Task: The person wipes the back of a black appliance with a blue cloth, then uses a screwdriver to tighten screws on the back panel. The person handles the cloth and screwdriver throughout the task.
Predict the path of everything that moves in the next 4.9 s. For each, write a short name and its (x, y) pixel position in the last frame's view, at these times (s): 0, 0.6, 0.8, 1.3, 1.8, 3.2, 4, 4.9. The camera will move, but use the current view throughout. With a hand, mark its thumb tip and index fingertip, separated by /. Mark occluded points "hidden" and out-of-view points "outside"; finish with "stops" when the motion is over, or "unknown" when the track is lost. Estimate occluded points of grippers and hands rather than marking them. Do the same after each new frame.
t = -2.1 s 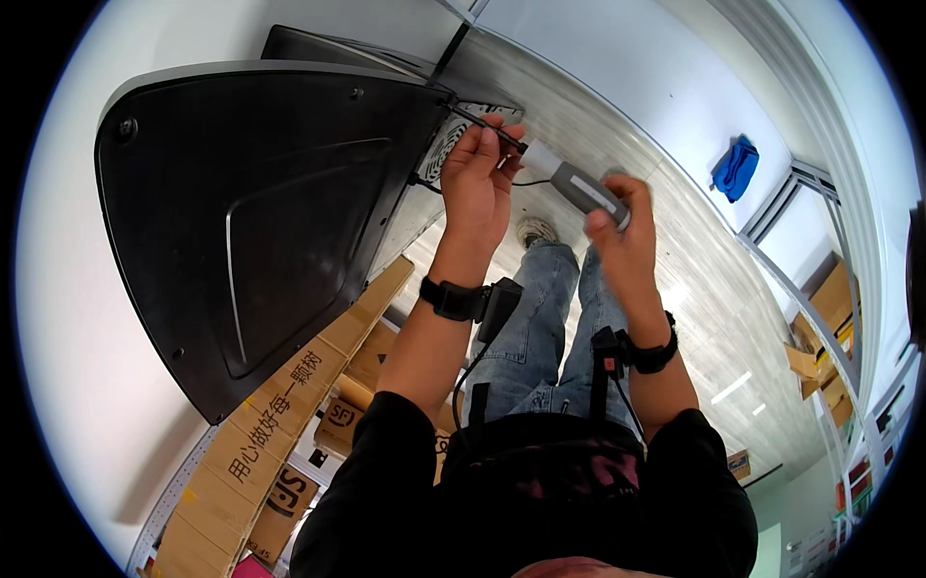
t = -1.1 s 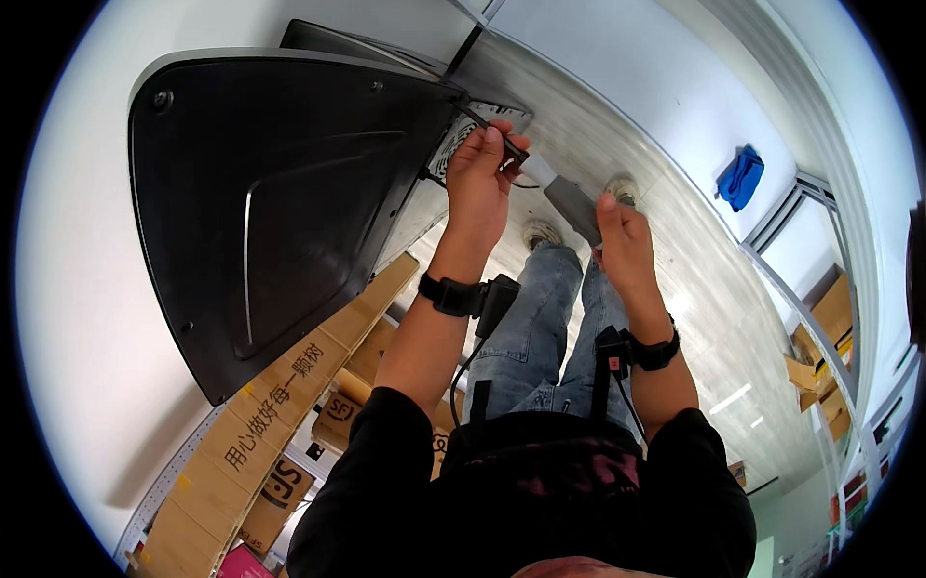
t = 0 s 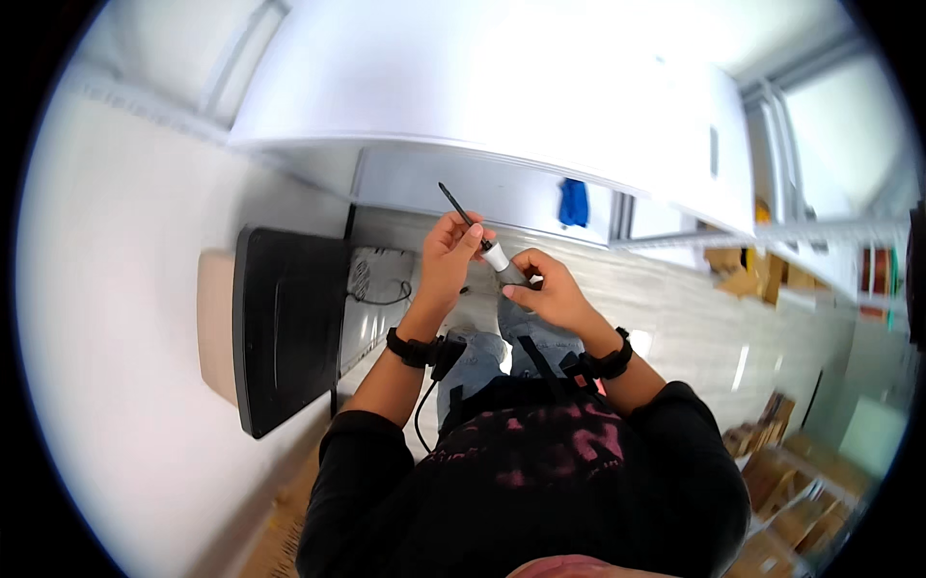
gray-handled screwdriver: (493, 254) (527, 288) (490, 279) (457, 227) (517, 202) (534, 202) stops
blue cloth: (573, 202) (573, 202) (573, 202) (573, 202) (573, 202) (462, 203) (348, 278) (370, 268)
left hand: (475, 225)/(481, 220) (532, 287)/(533, 277) (495, 276)/(495, 270) (457, 230)/(448, 222) (523, 223)/(514, 203) (469, 230)/(455, 198) (315, 375)/(294, 383) (317, 376)/(292, 387)
right hand: (506, 291)/(511, 273) (545, 314)/(543, 295) (499, 299)/(504, 279) (461, 237)/(463, 225) (516, 211)/(521, 203) (463, 223)/(457, 186) (341, 250)/(326, 258) (362, 252)/(348, 256)

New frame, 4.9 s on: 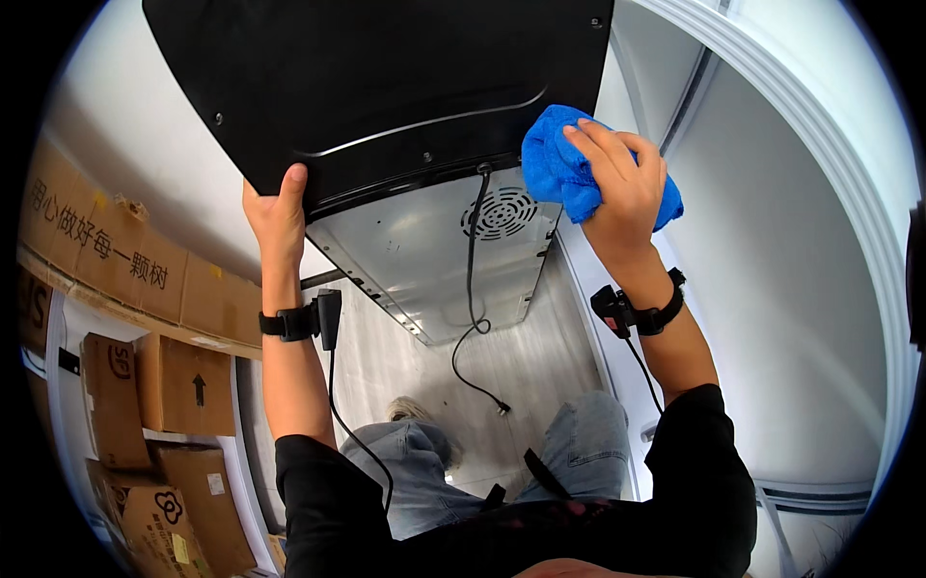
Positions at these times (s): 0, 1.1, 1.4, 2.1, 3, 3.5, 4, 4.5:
blue cloth: (582, 166) (394, 176) (518, 140) (405, 179) (604, 77) (568, 153) (364, 174) (318, 185)
left hand: (299, 161)/(276, 140) (315, 164)/(300, 132) (312, 168)/(299, 130) (309, 177)/(294, 137) (322, 187)/(300, 137) (324, 184)/(298, 131) (335, 184)/(303, 132) (336, 187)/(294, 137)
right hand: (574, 172)/(568, 132) (345, 175)/(331, 160) (526, 140)/(499, 102) (337, 178)/(332, 160) (608, 75)/(578, 24) (564, 157)/(556, 107) (365, 164)/(323, 145) (312, 182)/(278, 165)

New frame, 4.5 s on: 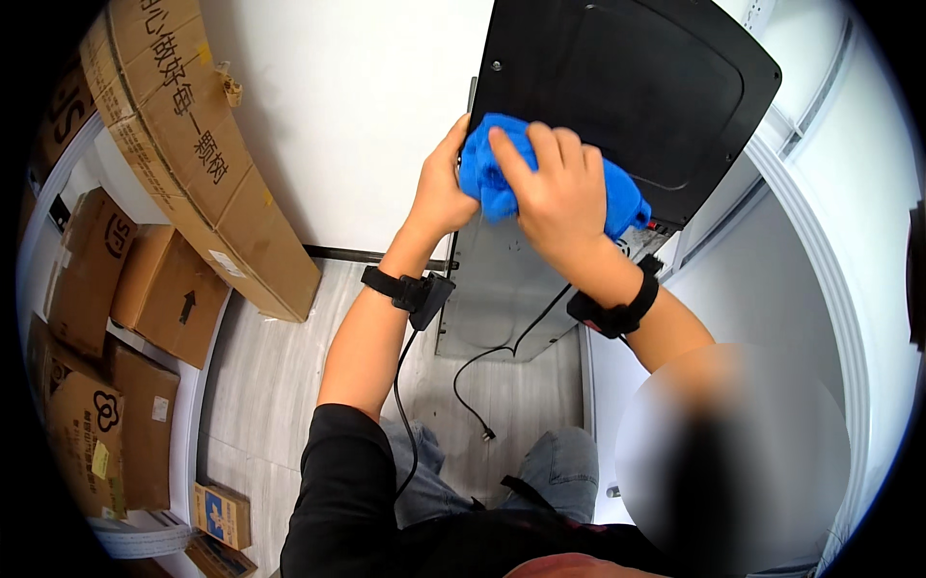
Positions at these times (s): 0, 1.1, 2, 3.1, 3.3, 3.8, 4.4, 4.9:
blue cloth: (543, 173) (635, 117) (672, 76) (706, 176) (670, 230) (741, 85) (591, 86) (607, 210)
left hand: (497, 178)/(480, 116) outside outside outside outside outside outside outside
right hand: (517, 166)/(504, 136) (627, 110)/(621, 70) (652, 44)/(646, 25) (703, 174)/(707, 141) (664, 226)/(675, 195) (743, 73)/(762, 42) (513, 63)/(505, 40) (585, 207)/(579, 178)

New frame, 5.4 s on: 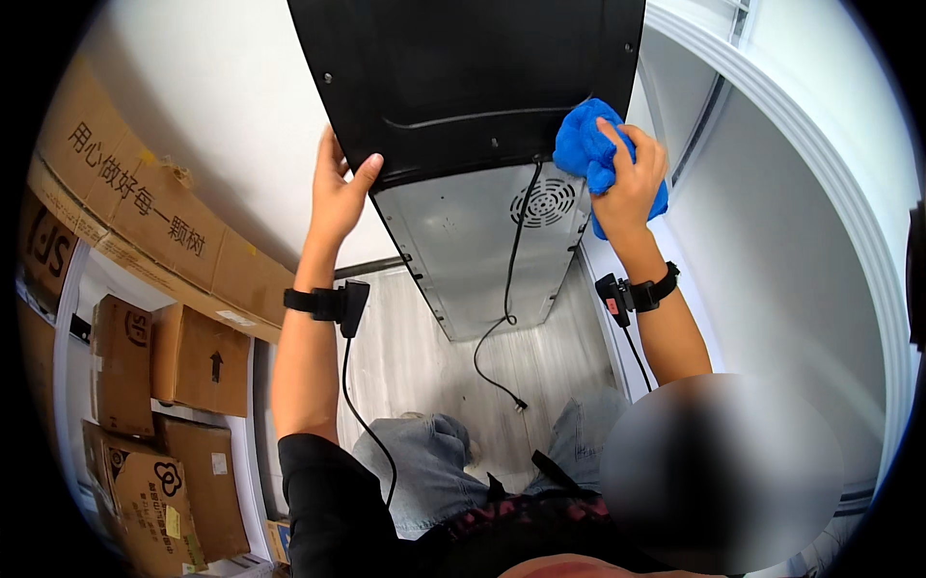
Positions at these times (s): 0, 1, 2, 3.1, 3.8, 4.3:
blue cloth: (600, 156) (563, 234) (453, 208) (464, 302) (577, 249) (545, 210)
black power cord: (508, 301) (508, 301) (508, 301) (508, 301) (508, 301) (468, 269)
left hand: (373, 148)/(345, 117) (377, 160)/(366, 141) (395, 161)/(382, 137) (421, 231)/(410, 219) (439, 247)/(417, 236) (481, 263)/(475, 268)
right hand: (601, 166)/(600, 124) (562, 242)/(561, 215) (459, 211)/(433, 193) (454, 310)/(440, 304) (562, 244)/(571, 215) (541, 214)/(541, 196)

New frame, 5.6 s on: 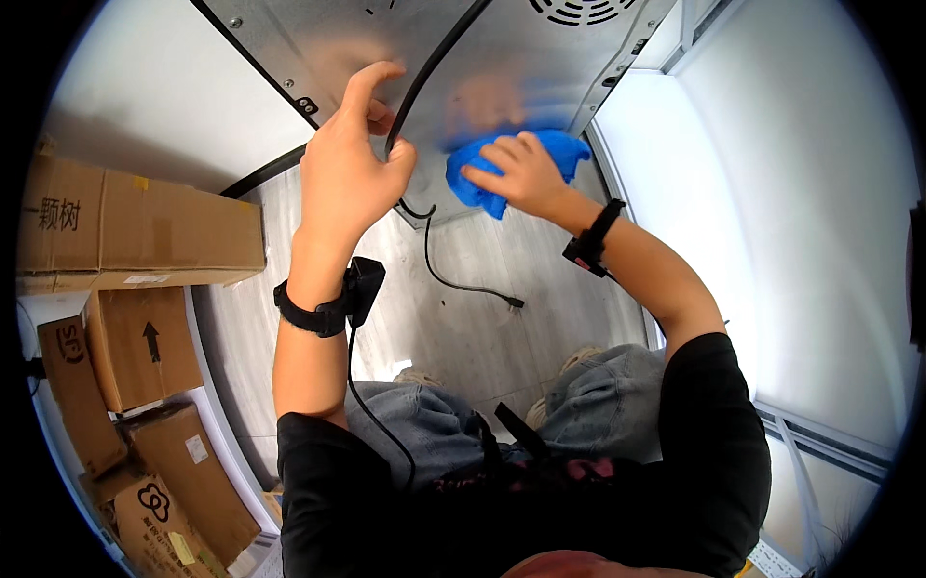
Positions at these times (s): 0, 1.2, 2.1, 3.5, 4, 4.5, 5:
blue cloth: (506, 163) (482, 168) (471, 178) (528, 198) (450, 216) (508, 129) (553, 63)
black power cord: (392, 152) (401, 155) (408, 159) (414, 203) (407, 205) (430, 177) (424, 132)
left hand: (392, 135)/(393, 70) (402, 143)/(398, 74) (425, 151)/(410, 141) (417, 195)/(417, 175) (407, 197)/(421, 179) (426, 181)/(437, 158) (424, 135)/(436, 78)
right hand: (494, 174)/(473, 170) (434, 182)/(416, 178) (436, 188)/(416, 182) (507, 203)/(525, 192) (420, 219)/(436, 200) (517, 137)/(548, 99) (549, 77)/(548, 35)

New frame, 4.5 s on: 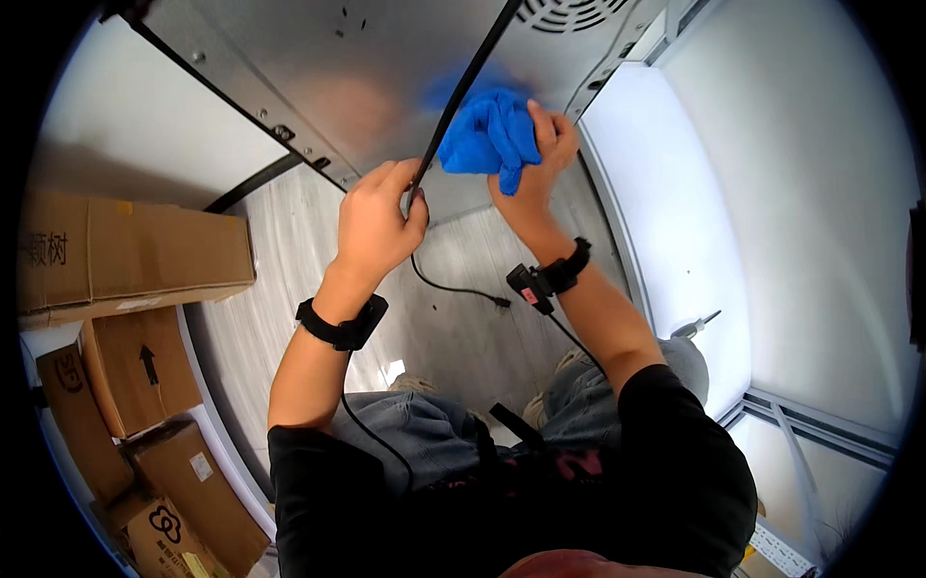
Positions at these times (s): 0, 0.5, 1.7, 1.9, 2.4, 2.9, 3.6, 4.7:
blue cloth: (492, 136) (536, 71) (514, 143) (525, 99) (553, 110) (656, 70) outside (364, 112)
black power cord: (414, 192) (409, 158) (415, 163) (417, 154) (416, 164) (456, 151) (441, 224) (441, 224)
left hand: (411, 193)/(421, 170) (406, 151)/(415, 94) (408, 156)/(431, 87) (409, 156)/(424, 84) (409, 159)/(405, 80) (449, 148)/(414, 79) (304, 117)/(269, 83) (268, 167)/(270, 110)
right hand: (501, 143)/(532, 104) (532, 85)/(531, 43) (498, 144)/(486, 134) (521, 99)/(508, 82) (552, 109)/(542, 83) (639, 75)/(678, 21) outside (362, 109)/(328, 84)

